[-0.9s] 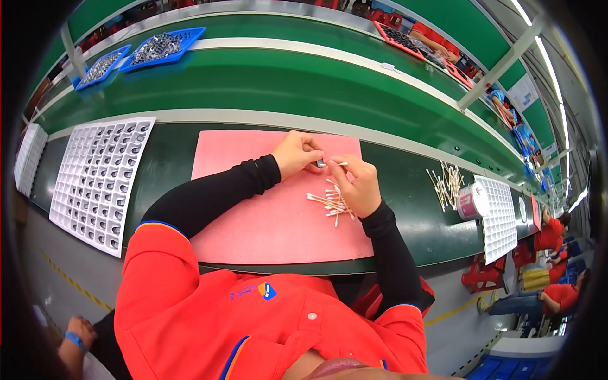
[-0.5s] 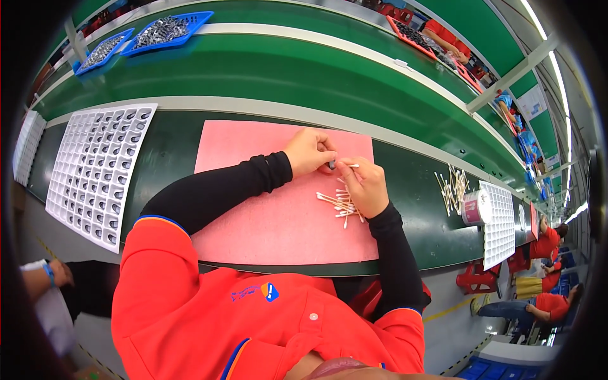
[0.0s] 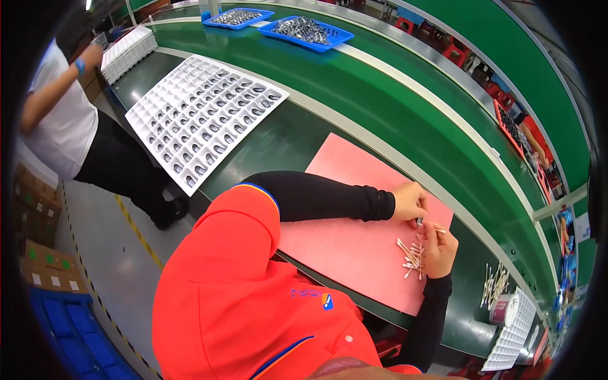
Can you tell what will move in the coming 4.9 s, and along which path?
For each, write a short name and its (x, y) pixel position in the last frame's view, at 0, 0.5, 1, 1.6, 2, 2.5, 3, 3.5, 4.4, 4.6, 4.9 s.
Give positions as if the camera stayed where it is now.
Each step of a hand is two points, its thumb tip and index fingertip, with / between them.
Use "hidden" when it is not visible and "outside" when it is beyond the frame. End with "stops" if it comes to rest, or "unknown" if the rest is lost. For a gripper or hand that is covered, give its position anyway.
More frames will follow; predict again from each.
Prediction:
cotton swab: (438, 230) (456, 230) (457, 232) (452, 232) (451, 234) (450, 233) (450, 234) (449, 235) (446, 236) (449, 227) (455, 232)
left hand: (425, 214)/(423, 215) (246, 68)/(246, 69) (180, 94)/(180, 94) (184, 93)/(187, 91) (188, 93)/(189, 91) (191, 92)/(191, 93) (191, 92)/(191, 93) (191, 92)/(191, 92) (192, 93)/(193, 91) (178, 88)/(178, 83) (310, 67)/(312, 63)
right hand: (432, 226)/(429, 224) (456, 226)/(451, 223) (458, 227)/(452, 225) (453, 230)/(447, 227) (451, 230)/(446, 228) (451, 230)/(445, 228) (449, 231)/(444, 229) (448, 231)/(443, 230) (446, 233)/(443, 233) (448, 225)/(445, 223) (454, 231)/(453, 228)

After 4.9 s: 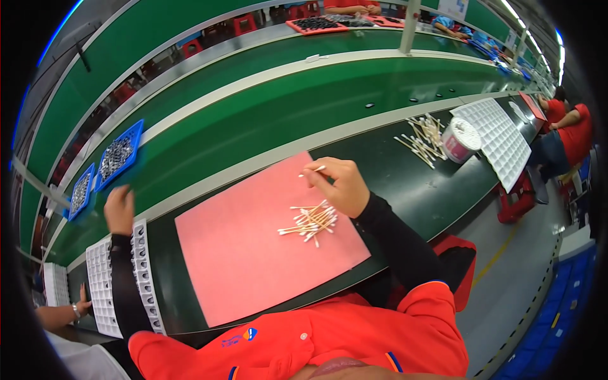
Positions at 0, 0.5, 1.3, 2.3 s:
cotton swab: (313, 171) (356, 136) (356, 138) (282, 197)
small dark gray oval plastic shell: (370, 105) (368, 106) (309, 130) (238, 234)
left hand: (129, 196)/(127, 191) (355, 109)/(347, 102) (310, 132)/(314, 127) (266, 202)/(268, 202)
right hand: (310, 173)/(308, 171) (350, 135)/(349, 134) (354, 135)/(349, 135) (277, 198)/(276, 199)

